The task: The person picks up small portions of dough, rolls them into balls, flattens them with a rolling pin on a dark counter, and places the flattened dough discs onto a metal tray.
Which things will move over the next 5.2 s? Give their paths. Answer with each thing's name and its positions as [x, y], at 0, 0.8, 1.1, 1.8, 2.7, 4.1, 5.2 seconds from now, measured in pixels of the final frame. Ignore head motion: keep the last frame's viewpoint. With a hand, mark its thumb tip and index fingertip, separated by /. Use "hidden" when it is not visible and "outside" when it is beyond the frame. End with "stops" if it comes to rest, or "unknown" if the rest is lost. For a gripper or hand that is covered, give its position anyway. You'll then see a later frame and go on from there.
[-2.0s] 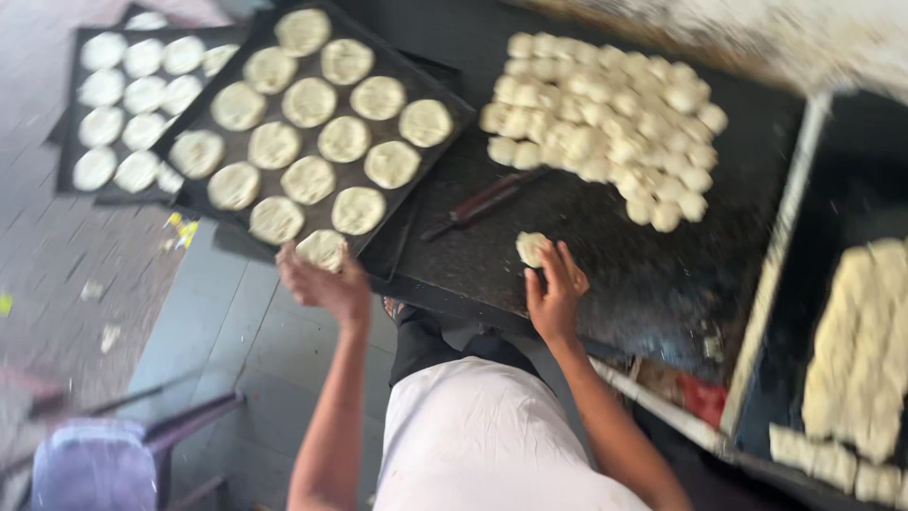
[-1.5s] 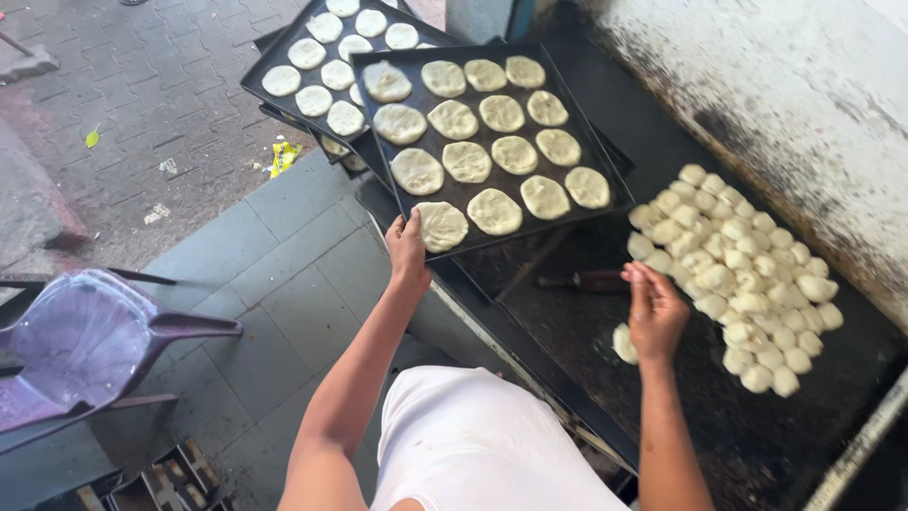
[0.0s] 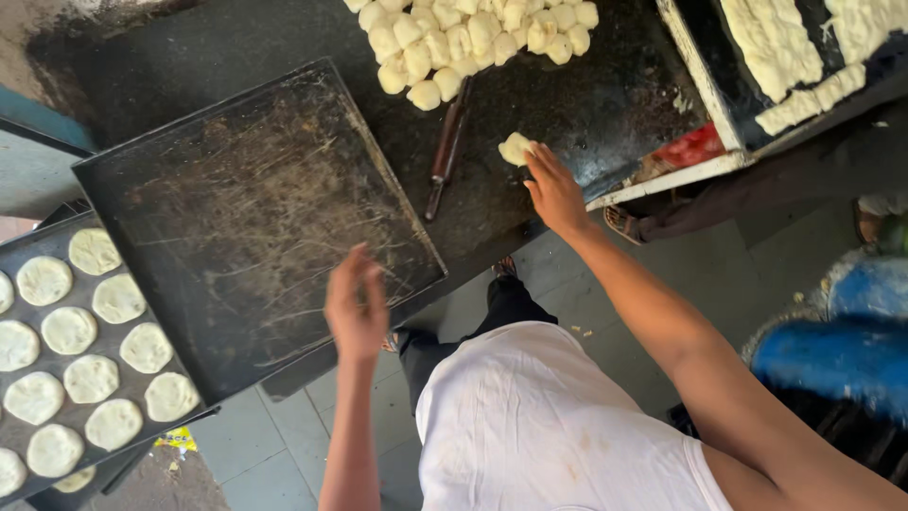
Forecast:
dark wooden rolling pin: [448, 142] [441, 160] [444, 158] [479, 150] [434, 182] [444, 169] [470, 150]
small dough piece: [516, 149] [492, 118] [481, 116] [498, 157] [485, 181] [367, 268] [367, 268]
small dough piece: [424, 95] [424, 95] [424, 95] [424, 95] [424, 95] [490, 138] [489, 162]
left hand: [366, 267]/[355, 245] [450, 187]/[421, 173] [450, 185]/[422, 171] [485, 174]/[451, 161] [445, 195]/[416, 192] [457, 188]/[424, 184] [474, 146]/[436, 157]
right hand: [527, 179]/[524, 153] [508, 119]/[492, 114] [496, 120]/[479, 109] [500, 109]/[491, 100] [472, 184]/[472, 178] [503, 142]/[491, 112] [481, 100]/[481, 101]

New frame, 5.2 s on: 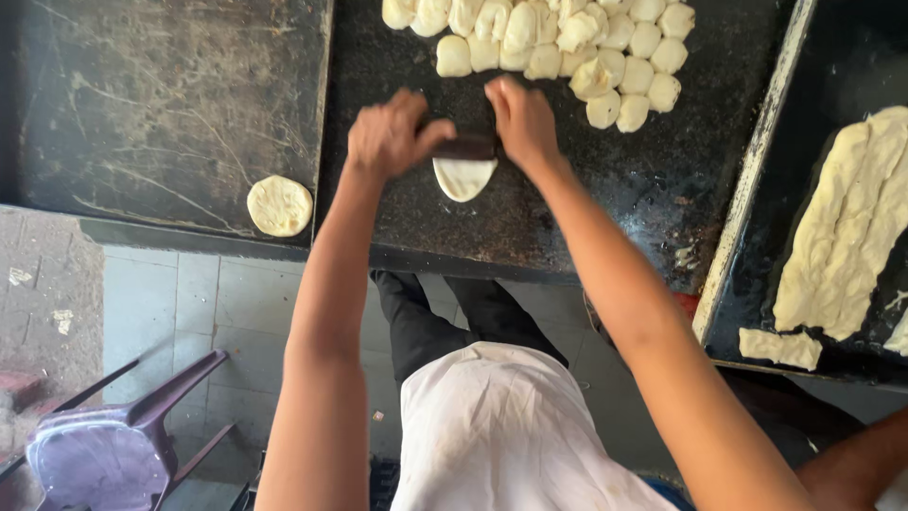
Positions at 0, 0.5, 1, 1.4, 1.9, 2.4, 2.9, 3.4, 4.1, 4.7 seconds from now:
dark wooden rolling pin: [451, 146] [375, 167] [365, 173] [396, 171] [385, 162] [392, 150] [417, 136] [449, 183] [411, 174] [378, 166]
small dough piece: [464, 172] [452, 174] [258, 126] [274, 135] stops
small dough piece: [453, 57] [453, 57] [453, 57] [453, 57] [471, 143] [468, 143] [457, 166] [463, 145] [255, 65] [267, 59]
left hand: [456, 146]/[415, 130] [391, 190]/[354, 181] [378, 198]/[348, 172] [383, 206]/[364, 179] [393, 187]/[360, 171] [397, 176]/[361, 160] [426, 157]/[395, 133] [451, 200]/[425, 157] [377, 189]/[342, 163] [371, 191]/[342, 161]
right hand: [492, 102]/[493, 103] [461, 172]/[468, 159] [249, 131]/[251, 129] [268, 120]/[263, 88] [468, 157]/[457, 134] [469, 158]/[454, 131] [466, 154]/[461, 150] [502, 145]/[500, 132] [279, 85]/[266, 80] outside

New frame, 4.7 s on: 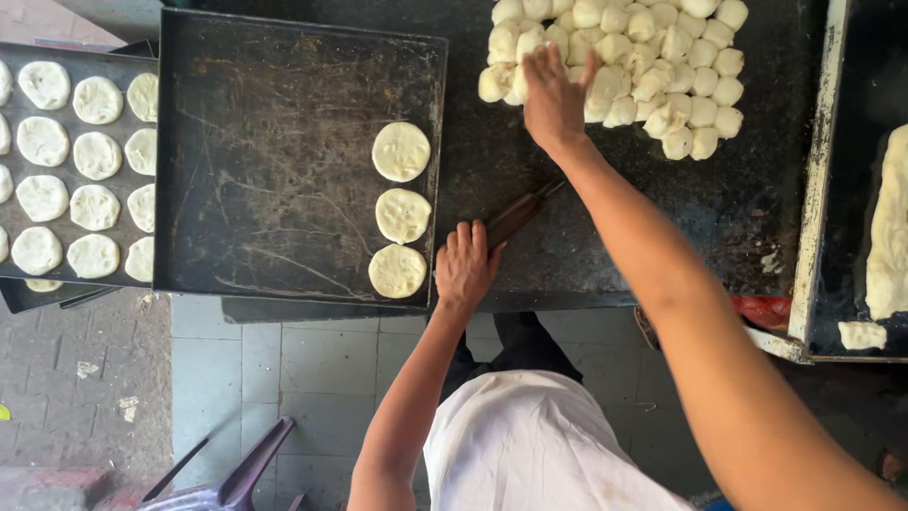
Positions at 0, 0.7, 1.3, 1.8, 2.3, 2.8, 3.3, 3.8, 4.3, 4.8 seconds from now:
dark wooden rolling pin: [508, 223] [502, 204] [494, 197] [513, 197] [541, 177] [492, 201] [494, 206] [508, 208] [502, 185] [496, 185]
small dough piece: hidden [544, 179] [533, 188] [553, 217] [554, 200] [545, 212] [400, 76] [395, 83] stops
small dough piece: [494, 84] [494, 84] [494, 84] [494, 84] [494, 84] [494, 84] [494, 84] [487, 68] [551, 199] [561, 198]
left hand: [502, 244]/[476, 223] [504, 226]/[473, 218] [500, 219]/[467, 213] [526, 211]/[492, 202] [551, 182]/[506, 179] [493, 222]/[466, 205] [496, 229]/[474, 199] [500, 230]/[480, 202] [500, 209]/[473, 192] [499, 208]/[471, 190]
right hand: [530, 85]/[527, 52] [558, 186]/[544, 168] [542, 200]/[526, 184] [553, 211]/[551, 197] [578, 132]/[576, 133] [544, 202]/[546, 189] [423, 82]/[410, 75] [496, 75]/[479, 62] [565, 206]/[556, 181] [549, 265]/[552, 194]

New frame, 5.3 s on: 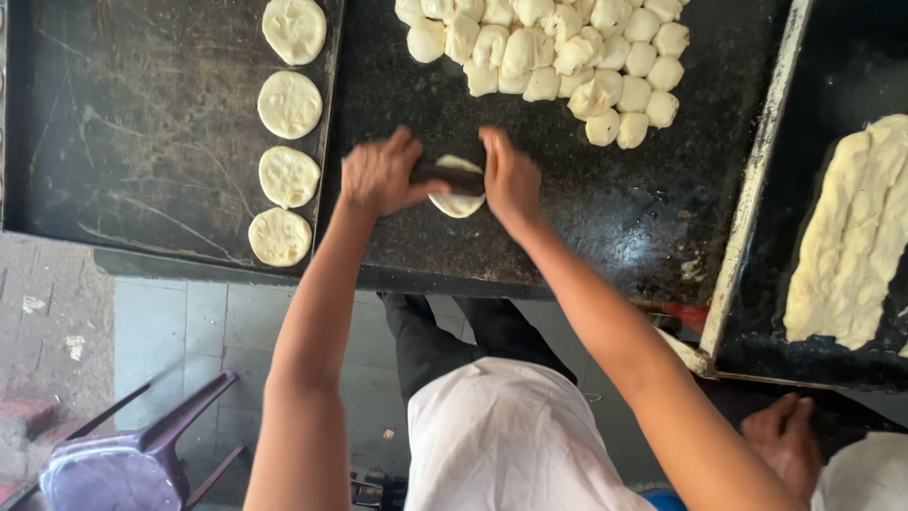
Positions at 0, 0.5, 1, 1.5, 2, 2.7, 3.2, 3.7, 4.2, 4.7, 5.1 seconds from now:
dark wooden rolling pin: [443, 176] [381, 166] [370, 150] [373, 163] [381, 155] [380, 149] [373, 145] [396, 140] [442, 148] [366, 153] [382, 156]
small dough piece: [457, 187] [454, 174] [199, 182] [194, 199] stops
small dough piece: [481, 80] [481, 80] [481, 80] [481, 80] [479, 33] [463, 101] [440, 142] [460, 167] [451, 168] [442, 172] [198, 142]
left hand: [447, 188]/[411, 151] [397, 188]/[361, 167] [368, 181]/[337, 157] [368, 190]/[341, 166] [375, 184]/[344, 159] [380, 173]/[342, 154] [377, 170]/[339, 153] [407, 162]/[367, 142] [443, 158]/[406, 140] [377, 179]/[338, 166] [375, 189]/[342, 169]
right hand: [486, 135]/[483, 122] [462, 160]/[474, 132] [213, 190]/[211, 198] [222, 217]/[199, 210] [474, 50]/[463, 17] [472, 112]/[450, 100] [451, 152]/[431, 125] [430, 191]/[442, 158] [485, 96]/[485, 94] [440, 163]/[448, 144] [200, 142]/[234, 147]

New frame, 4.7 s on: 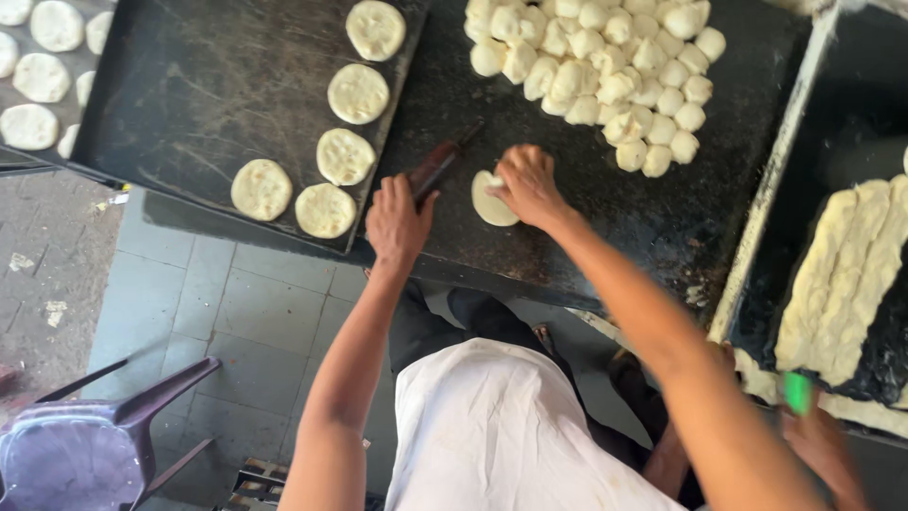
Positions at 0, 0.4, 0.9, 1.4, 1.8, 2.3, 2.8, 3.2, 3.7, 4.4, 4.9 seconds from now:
dark wooden rolling pin: [433, 172] [442, 177] [453, 182] [444, 183] [444, 170] [439, 163] [493, 189] [493, 214] [476, 203] [452, 188] [466, 176]
small dough piece: [494, 199] [298, 140] [273, 122] [284, 118] stops
small dough piece: hidden hidden hidden [568, 88] [535, 175] [513, 179] [516, 190] [516, 190] [396, 154] [298, 52] [298, 52]
left hand: [438, 196]/[406, 179] [434, 205]/[407, 182] [429, 217]/[425, 208] [435, 206]/[410, 180] [442, 196]/[413, 177] [439, 190]/[408, 171] [484, 205]/[457, 178] [497, 223]/[474, 182] [439, 191]/[416, 171] [434, 214]/[421, 195] [457, 194]/[435, 168]
right hand: [495, 190]/[504, 174] [308, 139]/[333, 147] [260, 171]/[245, 122] [577, 79]/[576, 38] [545, 191]/[542, 159] [506, 195]/[495, 161] [532, 152]/[531, 142] [549, 176]/[552, 164] [399, 140]/[396, 137] [311, 79]/[311, 45] [547, 78]/[550, 48]

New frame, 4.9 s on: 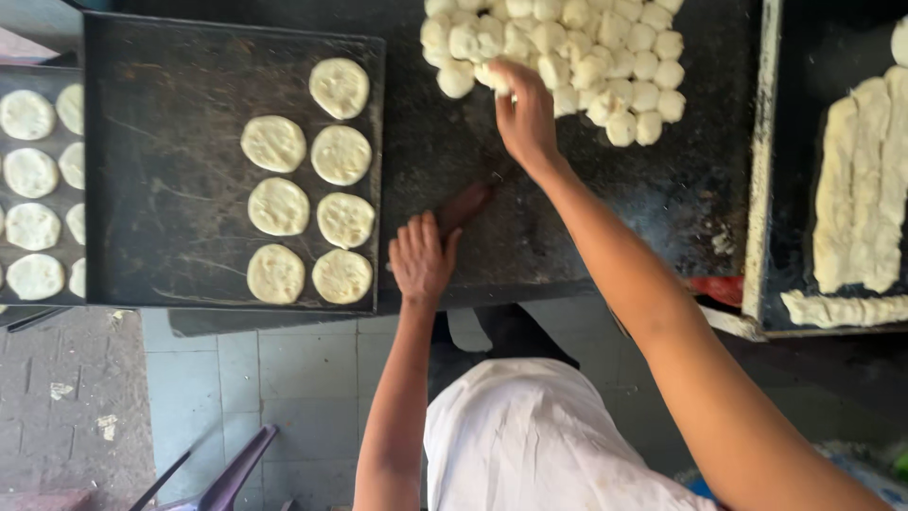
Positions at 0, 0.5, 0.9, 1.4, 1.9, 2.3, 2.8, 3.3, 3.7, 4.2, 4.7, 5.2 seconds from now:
dark wooden rolling pin: [457, 212] [440, 188] [432, 182] [437, 180] [481, 167] [479, 193] [486, 226] [481, 198] [414, 196] [422, 210] [423, 221] [443, 206]
small dough piece: [495, 78] [500, 137] [501, 163] [501, 198] [491, 190] [491, 190] [491, 190] [491, 190] [473, 202] [230, 61] [255, 73] [255, 73]
left hand: [454, 230]/[425, 214] [440, 212]/[407, 200] [438, 206]/[403, 196] [448, 199]/[410, 185] [487, 175]/[448, 154] [482, 214]/[451, 194] [456, 237]/[464, 209] [483, 213]/[451, 182] [413, 220]/[381, 206] [422, 231]/[395, 204] [428, 238]/[404, 208] [435, 227]/[410, 203]
right hand: [503, 100]/[497, 73] [510, 151]/[498, 139] [495, 169]/[479, 155] [480, 250]/[486, 199] [519, 128]/[519, 128] [530, 151]/[537, 125] [505, 147]/[506, 148] [519, 157]/[520, 162] [471, 201]/[466, 187] [250, 88]/[236, 76] [353, 131]/[352, 128] [497, 89]/[486, 63]

